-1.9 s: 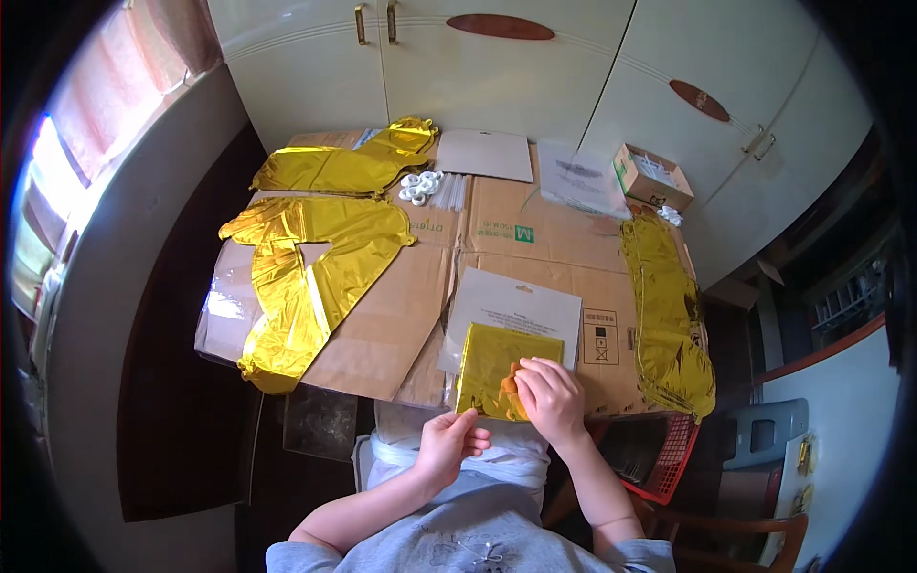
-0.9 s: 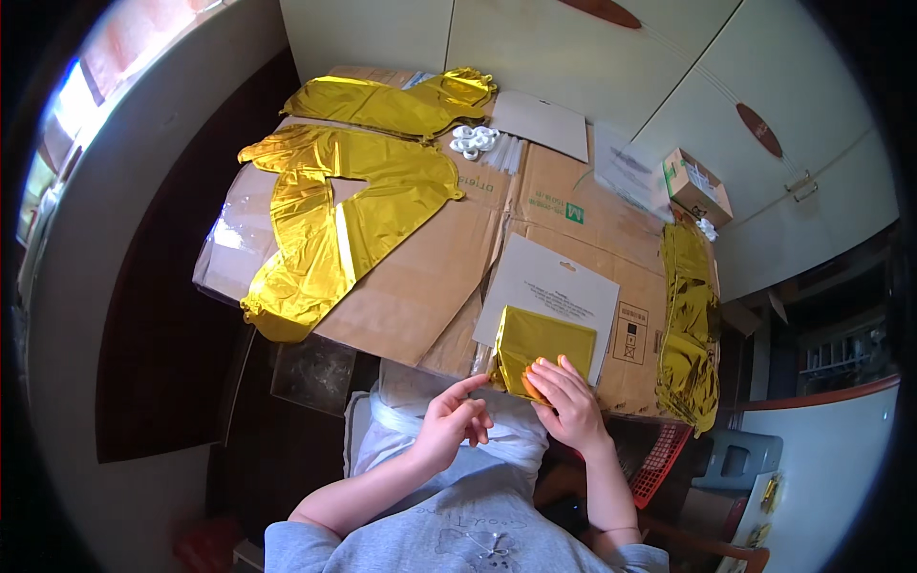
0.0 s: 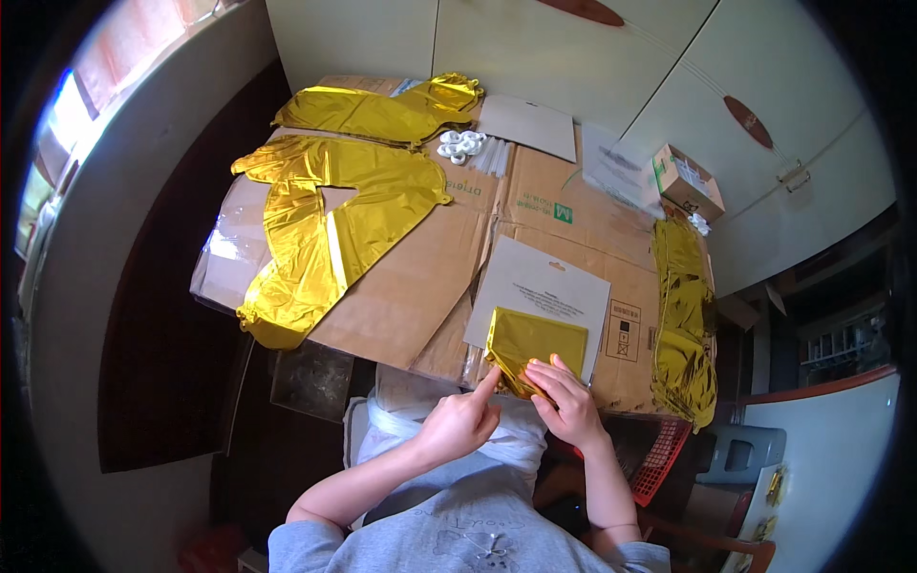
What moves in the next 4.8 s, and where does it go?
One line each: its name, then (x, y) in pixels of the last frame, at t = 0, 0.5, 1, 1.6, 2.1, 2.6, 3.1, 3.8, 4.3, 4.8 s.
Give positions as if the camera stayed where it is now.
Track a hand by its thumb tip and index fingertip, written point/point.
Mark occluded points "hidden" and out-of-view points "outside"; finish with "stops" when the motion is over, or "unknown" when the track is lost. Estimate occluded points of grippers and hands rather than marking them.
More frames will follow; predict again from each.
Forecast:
left hand: (494, 409)/(496, 366) (471, 406)/(479, 380) (471, 407)/(488, 377) (483, 410)/(483, 377) (481, 411)/(479, 381) (483, 413)/(501, 371) (483, 417)/(490, 380) (482, 404)/(493, 379) (482, 401)/(499, 371) (483, 403)/(498, 369)

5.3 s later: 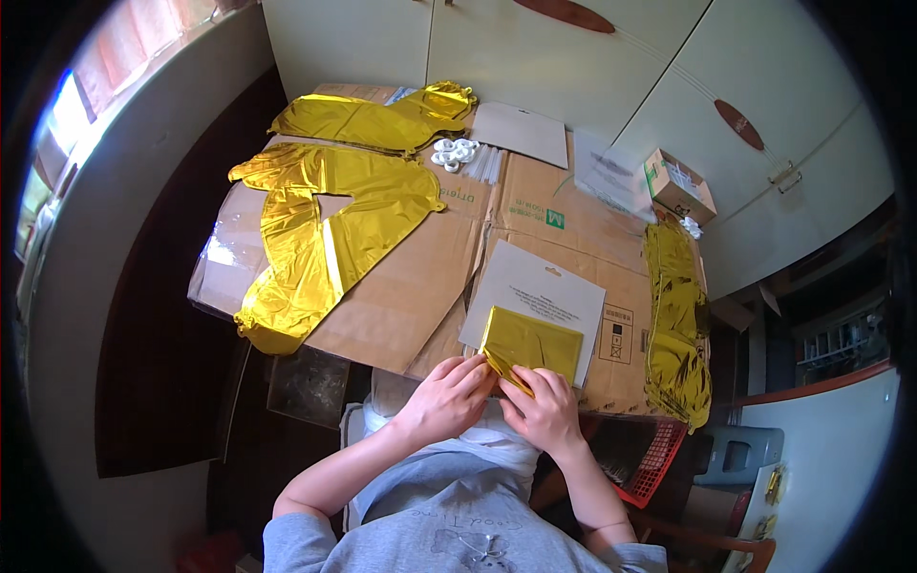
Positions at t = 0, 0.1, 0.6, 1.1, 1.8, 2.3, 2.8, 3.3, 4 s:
left hand: (481, 404)/(494, 374) (480, 405)/(494, 377) (479, 410)/(483, 394) (462, 411)/(468, 396) (469, 409)/(483, 395) (471, 396)/(470, 355) (469, 402)/(471, 352) (466, 393)/(470, 352) (465, 399)/(478, 362)
right hand: (507, 402)/(504, 382) (509, 401)/(503, 382) (515, 404)/(498, 386) (507, 405)/(498, 381) (491, 379)/(491, 335) (485, 381)/(495, 326) (482, 377)/(491, 324) (480, 374)/(483, 327) (477, 385)/(488, 317)

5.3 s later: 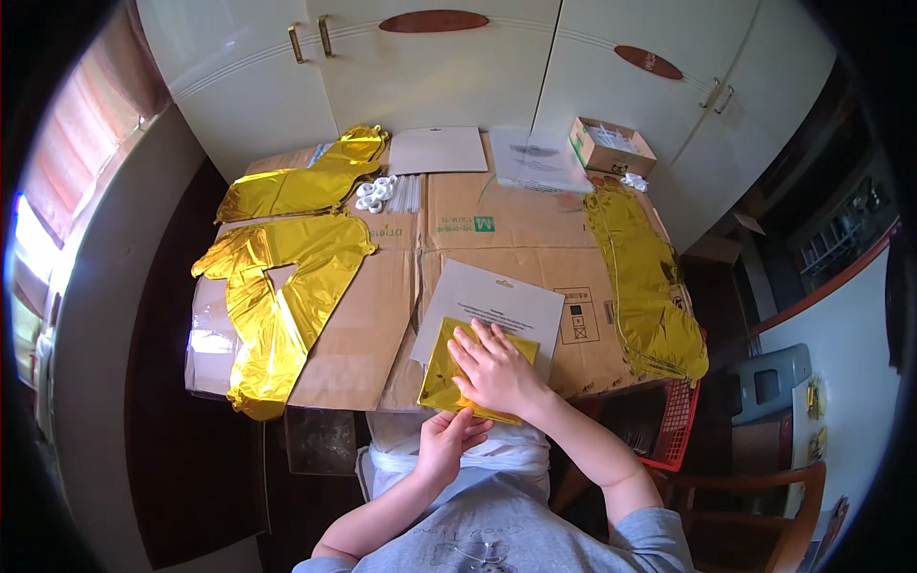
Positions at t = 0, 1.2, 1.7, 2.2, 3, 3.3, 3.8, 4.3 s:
folded gold foil balloon: (479, 371) (472, 374) (476, 387) (477, 394) (477, 393) (475, 388) (476, 367) (478, 361)
clear packaging bag with white card: (487, 329) (484, 338) (483, 346) (482, 353) stops
left hand: (465, 409)/(473, 416) (454, 421)/(466, 423) (465, 427)/(475, 427) (468, 431)/(478, 428) (470, 430)/(480, 432) (471, 436)/(481, 438) (464, 415)/(476, 414) (466, 410)/(487, 415)
right hand: (455, 383)/(453, 343) (462, 389)/(453, 355) (460, 404)/(456, 374) (458, 409)/(456, 382) (469, 410)/(462, 399) stops

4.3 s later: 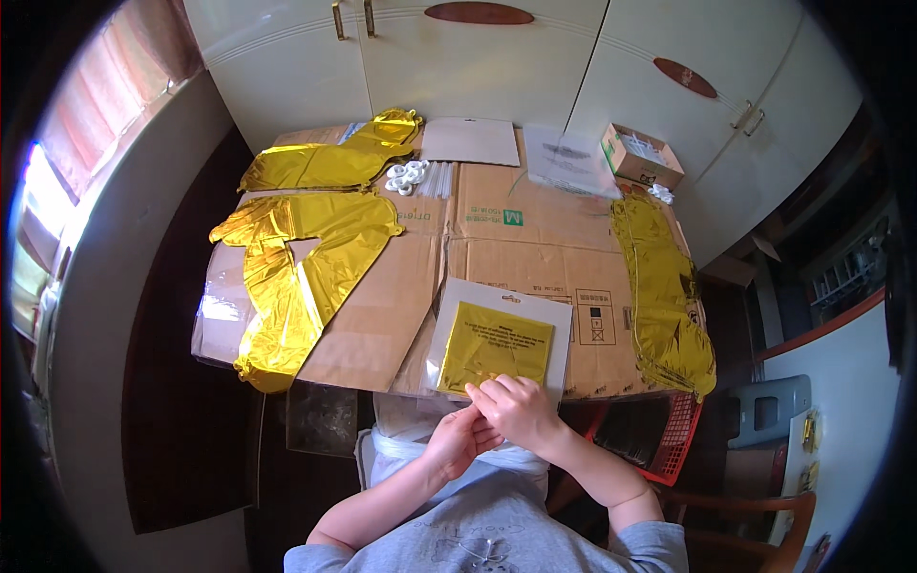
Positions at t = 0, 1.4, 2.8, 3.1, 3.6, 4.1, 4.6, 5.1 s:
clear packaging bag with white card: (499, 348) (500, 343) (500, 327) (500, 327) (501, 330) (499, 356) stops
small white ribbon roll: hidden hidden hidden (394, 172) (434, 248) (470, 434) (457, 434) (469, 427)
left hand: (477, 401)/(497, 408) (489, 375)/(476, 311) (422, 242)/(420, 242) (397, 188)/(394, 188) (425, 267)/(423, 261) (463, 448)/(466, 440) (453, 447)/(459, 441) (464, 447)/(469, 440)
right hand: (482, 402)/(473, 389) (496, 373)/(517, 324) (486, 394)/(488, 344) (485, 386)/(486, 346) (495, 387)/(494, 359) (494, 415)/(492, 385) stops

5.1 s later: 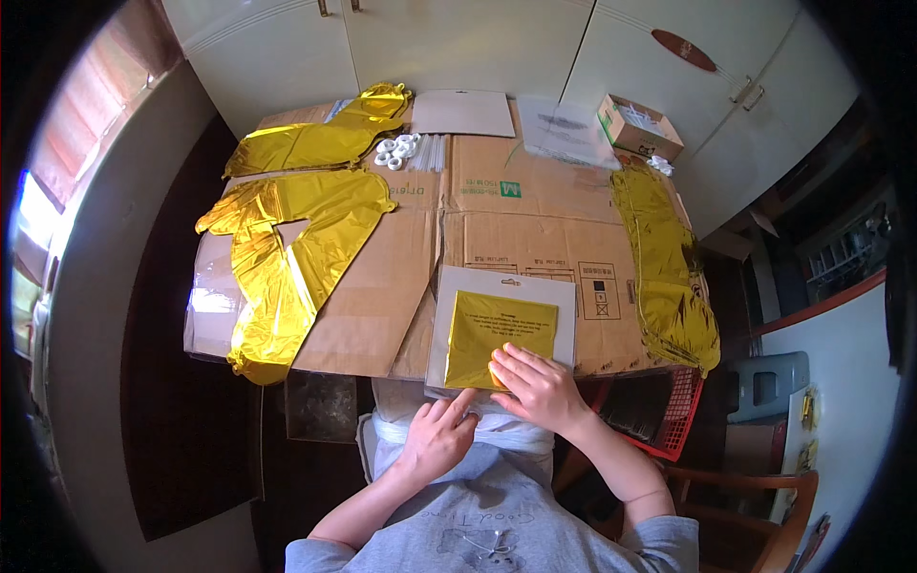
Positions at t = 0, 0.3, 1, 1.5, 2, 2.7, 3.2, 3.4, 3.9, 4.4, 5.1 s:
folded gold foil balloon: (502, 342) (500, 339) (500, 337) (500, 337) (501, 337) (501, 321) stops
clear packaging bag with white card: (502, 334) (500, 332) (500, 331) (501, 330) (502, 328) (503, 313) stops
translucent plastic straw: hidden hidden hidden hidden hidden hidden (431, 156) (426, 311) (433, 377) (431, 379) (431, 363)
left hand: (469, 429)/(474, 422) (475, 421)/(481, 413) (498, 426)/(493, 393) (517, 426)/(502, 383) (470, 425)/(473, 403) (417, 162)/(408, 159) (421, 184)/(413, 188) (415, 337)/(410, 330) (427, 410)/(422, 408) (424, 412)/(422, 407) (429, 395)/(424, 391)
right hand: (499, 392)/(497, 365) (511, 380)/(497, 361) (508, 377)/(495, 358) (507, 379)/(497, 357) (499, 380)/(492, 356) (468, 377)/(462, 334) (467, 379)/(461, 332) (467, 379)/(467, 326) (470, 377)/(471, 323) (474, 369)/(468, 327) (475, 364)/(467, 330)

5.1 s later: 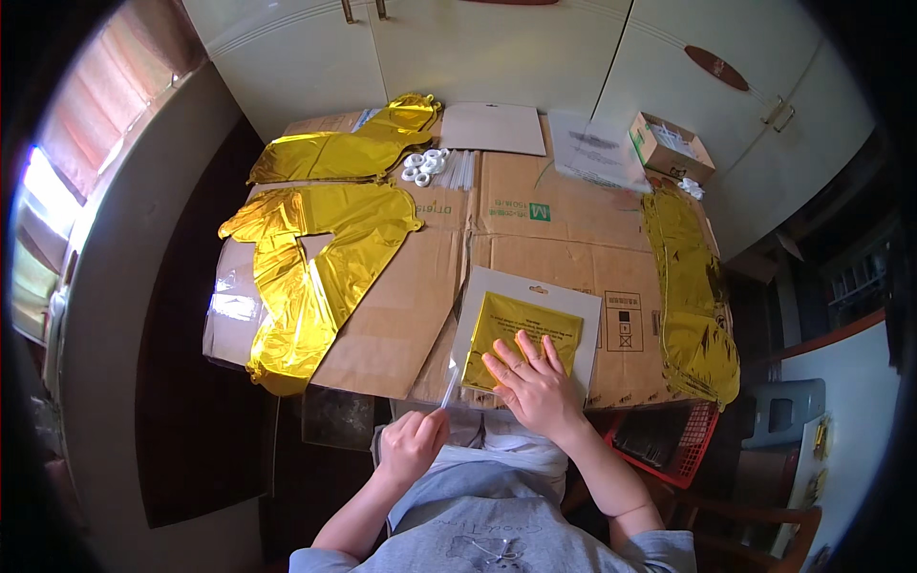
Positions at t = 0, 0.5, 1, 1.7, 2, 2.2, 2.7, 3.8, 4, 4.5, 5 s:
folded gold foil balloon: (521, 348) (522, 348) (522, 349) (525, 349) (529, 347) (528, 347) (527, 346) (556, 339) (555, 338) (558, 342) (554, 351)
clear packaging bag with white card: (523, 340) (524, 339) (524, 340) (526, 341) (529, 337) (528, 337) (526, 336) (554, 329) (553, 328) (558, 332) (554, 342)
translucent plastic straw: (450, 387) (458, 361) (458, 357) (467, 346) (468, 344) (467, 344) (465, 344) hidden hidden hidden hidden
left hand: (445, 418)/(441, 414) (461, 390)/(454, 389) (461, 390)/(447, 396) (461, 398)/(466, 377) (442, 395)/(461, 371) (437, 400)/(459, 374) (455, 410)/(459, 394) (479, 412)/(491, 391) (479, 410)/(489, 392) (478, 409)/(488, 392) (475, 410)/(477, 398)
right hand: (494, 390)/(488, 356) (490, 396)/(486, 355) (491, 400)/(485, 356) (501, 403)/(492, 361) (480, 420)/(476, 402) (470, 417)/(471, 409) (473, 416)/(473, 410) (505, 414)/(509, 409) (501, 411)/(508, 405) (506, 418)/(512, 416) (735, 413)/(728, 411)

